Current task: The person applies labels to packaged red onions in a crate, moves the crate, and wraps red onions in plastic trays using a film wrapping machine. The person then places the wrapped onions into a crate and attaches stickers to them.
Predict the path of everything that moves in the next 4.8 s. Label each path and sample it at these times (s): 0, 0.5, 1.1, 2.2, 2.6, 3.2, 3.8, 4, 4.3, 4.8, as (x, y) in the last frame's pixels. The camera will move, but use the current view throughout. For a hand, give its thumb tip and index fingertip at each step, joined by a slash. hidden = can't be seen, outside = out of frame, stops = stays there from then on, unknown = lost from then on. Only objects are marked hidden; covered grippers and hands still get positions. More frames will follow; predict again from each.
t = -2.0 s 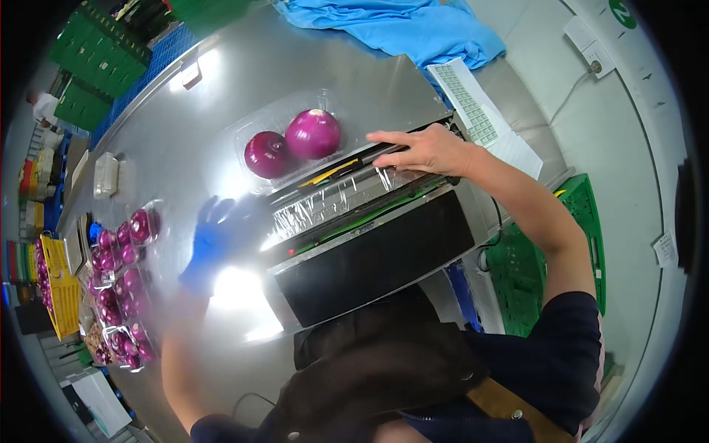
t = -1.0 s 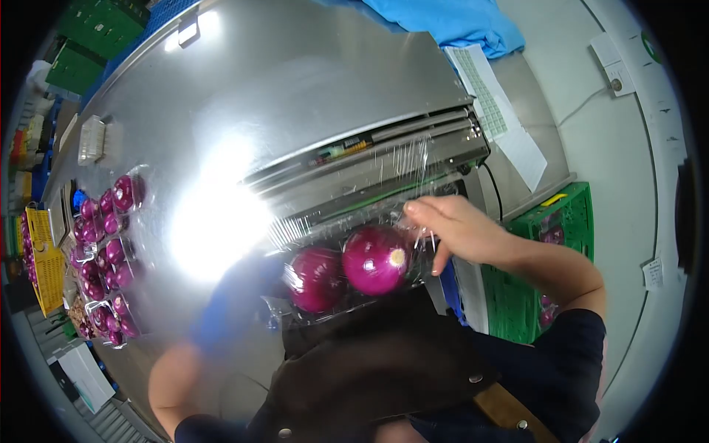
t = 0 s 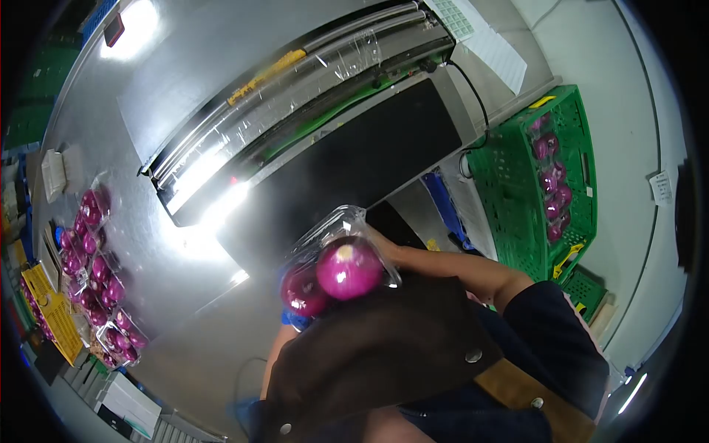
clear tray of two red onions: (332, 274) (378, 309) (552, 145) hidden hidden hidden hidden hidden hidden hidden
clear tray of two red onions: (106, 279) (106, 279) (106, 279) (106, 279) (112, 284) (109, 279) (203, 39) (203, 39) (203, 39) (206, 54)
clear plastic wrapping film: (288, 102) (288, 102) (288, 102) (288, 102) (288, 102) (288, 102) (288, 102) (284, 106) (298, 130) (231, 74)
left hand: (301, 258)/(310, 258) (411, 257)/(422, 249) (476, 171)/(474, 175) (136, 296)/(137, 289) (140, 293)/(142, 294) (141, 313)/(135, 299) (153, 157)/(149, 123) (159, 185)/(165, 141) (124, 269)/(129, 240) (125, 84)/(143, 85)
right hand: (331, 240)/(328, 243) (439, 226)/(423, 196) (584, 156)/(565, 144) (563, 94)/(552, 103) (144, 291)/(154, 287) (105, 276)/(108, 237) (295, 9)/outside (376, 33)/(344, 23) (450, 30)/(427, 22) outside

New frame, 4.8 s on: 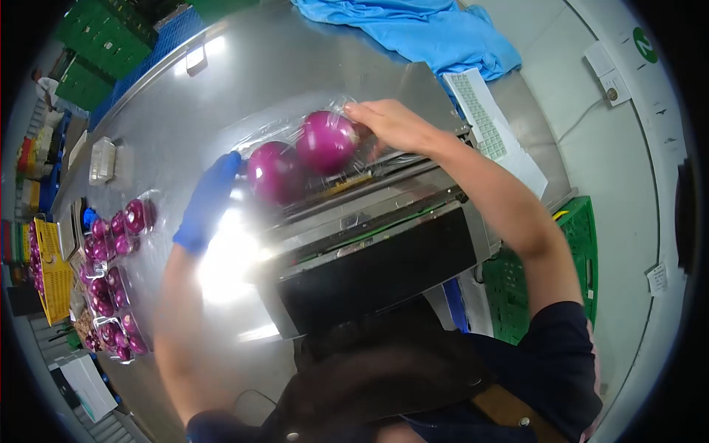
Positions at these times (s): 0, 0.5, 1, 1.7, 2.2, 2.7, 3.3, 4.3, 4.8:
clear tray of two red onions: (301, 157) (353, 278) (358, 335) (393, 391) (503, 318) (526, 284) hidden hidden hidden
clear plastic wrapping film: (310, 172) (350, 227) (356, 206) stops
left hand: (230, 157)/(240, 159) (289, 279)/(296, 282) (278, 344)/(274, 348) (398, 330)/(408, 322) (501, 317)/(502, 315) (484, 288)/(479, 296) (387, 277)/(399, 263) (118, 264)/(112, 270) (143, 262)/(150, 255)
right hand: (350, 108)/(351, 118) (410, 244)/(412, 243) (436, 296)/(440, 305) (394, 346)/(384, 338) (549, 303)/(529, 292) (549, 285)/(532, 285) (552, 270)/(542, 269) (485, 194)/(470, 204) (167, 218)/(190, 192)

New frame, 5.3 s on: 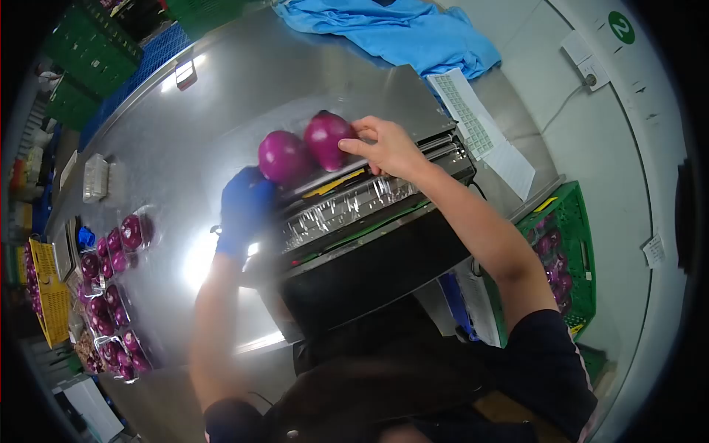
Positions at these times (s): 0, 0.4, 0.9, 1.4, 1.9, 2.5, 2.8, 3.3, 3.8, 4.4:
clear tray of two red onions: (307, 148) (299, 148) (299, 148) (353, 267) (356, 288) (375, 351) (407, 381) (513, 299) (527, 304) hidden
clear plastic wrapping film: (349, 207) (343, 208) (276, 121) (348, 228) (349, 201) stops
left hand: (265, 182)/(264, 173) (250, 242)/(273, 217) (164, 146)/(168, 125) (271, 259)/(286, 276) (265, 307)/(274, 324) (362, 342)/(357, 324) (415, 322)/(420, 305) (493, 315)/(498, 302) (498, 282)/(489, 280) (367, 278)/(371, 257)
right hand: (345, 144)/(354, 133) (418, 179)/(403, 172) (347, 60)/(349, 35) (399, 205)/(407, 228) (434, 238)/(441, 249) (373, 325)/(376, 336) (405, 340)/(394, 332) (552, 280)/(536, 277) (549, 297)/(535, 307) (557, 278)/(550, 280)

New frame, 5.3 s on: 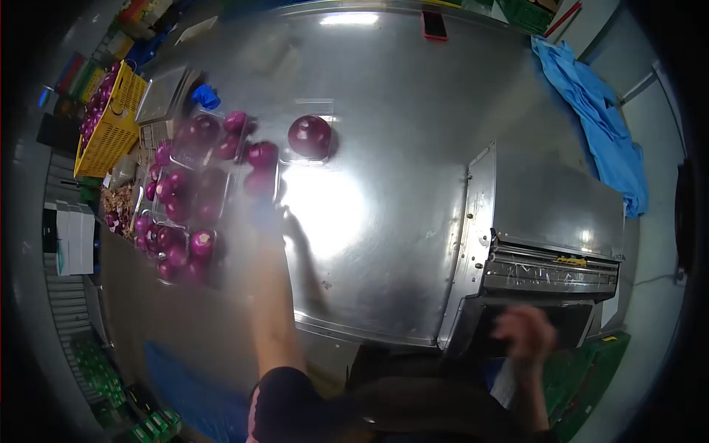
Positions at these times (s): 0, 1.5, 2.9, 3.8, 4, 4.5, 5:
clear tray of two red onions: (261, 169) (580, 220) (532, 327) (498, 425) (525, 413) (580, 410) (534, 414)
clear plastic wrapping film: (548, 275) (551, 268) (539, 287) (551, 264) stops
left hand: (277, 208)/(267, 209) (517, 269)/(552, 257) (522, 313)/(514, 313) (544, 378)/(541, 374) (560, 391)/(554, 393) (579, 391)/(569, 396) (580, 386)/(569, 388)
right hand: (510, 323)/(507, 311) (604, 286)/(604, 278) (582, 318)/(577, 320) (519, 398)/(515, 395) (561, 378)/(562, 367) (590, 419)/(583, 412) (549, 418)/(536, 414)

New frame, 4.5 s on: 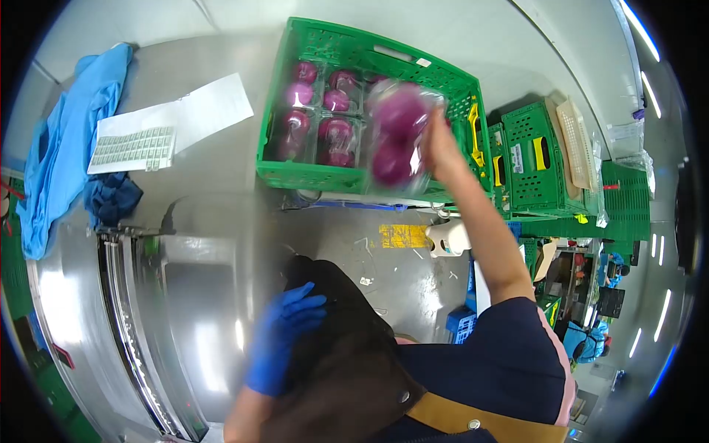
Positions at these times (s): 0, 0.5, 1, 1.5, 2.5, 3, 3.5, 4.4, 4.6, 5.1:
clear tray of two red onions: (400, 135) (413, 158) hidden hidden hidden hidden hidden hidden hidden hidden
clear tray of three red onions: outside outside outside outside outside (105, 367) (101, 380) stops
clear plastic wrapping film: (151, 348) (151, 348) (151, 348) (151, 348) (151, 348) (151, 348) (154, 354) (89, 361) (93, 398) (119, 354)
left hand: (282, 305)/(307, 291) (278, 288)/(296, 277) (182, 417)/(181, 400) outside outside (126, 406)/(124, 402) (173, 432)/(159, 423) unknown
right hand: (426, 113)/(403, 132) (424, 136)/(416, 153) (419, 91)/(426, 91) (114, 279)/(109, 262) outside (101, 354)/(95, 339) (123, 310)/(117, 326) (51, 338)/(52, 330) unknown

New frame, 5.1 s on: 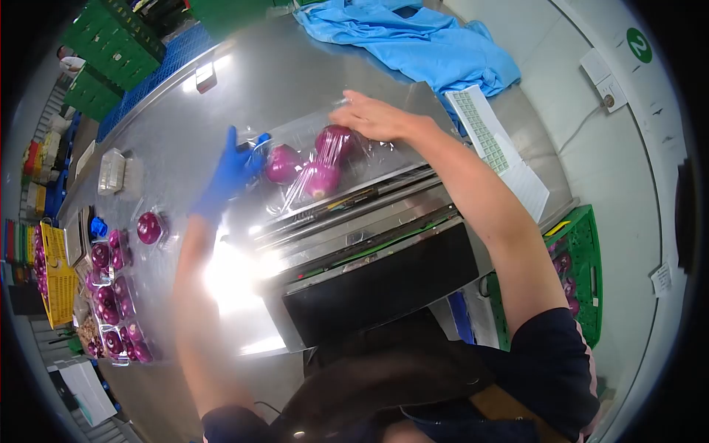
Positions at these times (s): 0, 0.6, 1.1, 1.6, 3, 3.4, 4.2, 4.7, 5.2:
clear tray of three red onions: (312, 163) (364, 305) (362, 351) (372, 389) (558, 363) (542, 359) (541, 357) (600, 326) hidden
clear plastic wrapping film: (310, 172) (362, 251) (359, 224) (359, 224) hidden hidden hidden hidden hidden
left hand: (262, 157)/(254, 130) (295, 298)/(306, 307) (291, 348)/(292, 355) (330, 352)/(333, 346) (539, 350)/(548, 354) (531, 350)/(543, 352) (566, 342)/(571, 334) (564, 292)/(567, 283) (530, 262)/(530, 253)
right hand: (335, 112)/(337, 98) (403, 266)/(405, 258) (439, 303)/(447, 316) (357, 381)/(349, 373) (568, 356)/(561, 365) (553, 354)/(543, 363) (540, 360)/(538, 369) (586, 245)/(582, 245) (501, 163)/(499, 151)

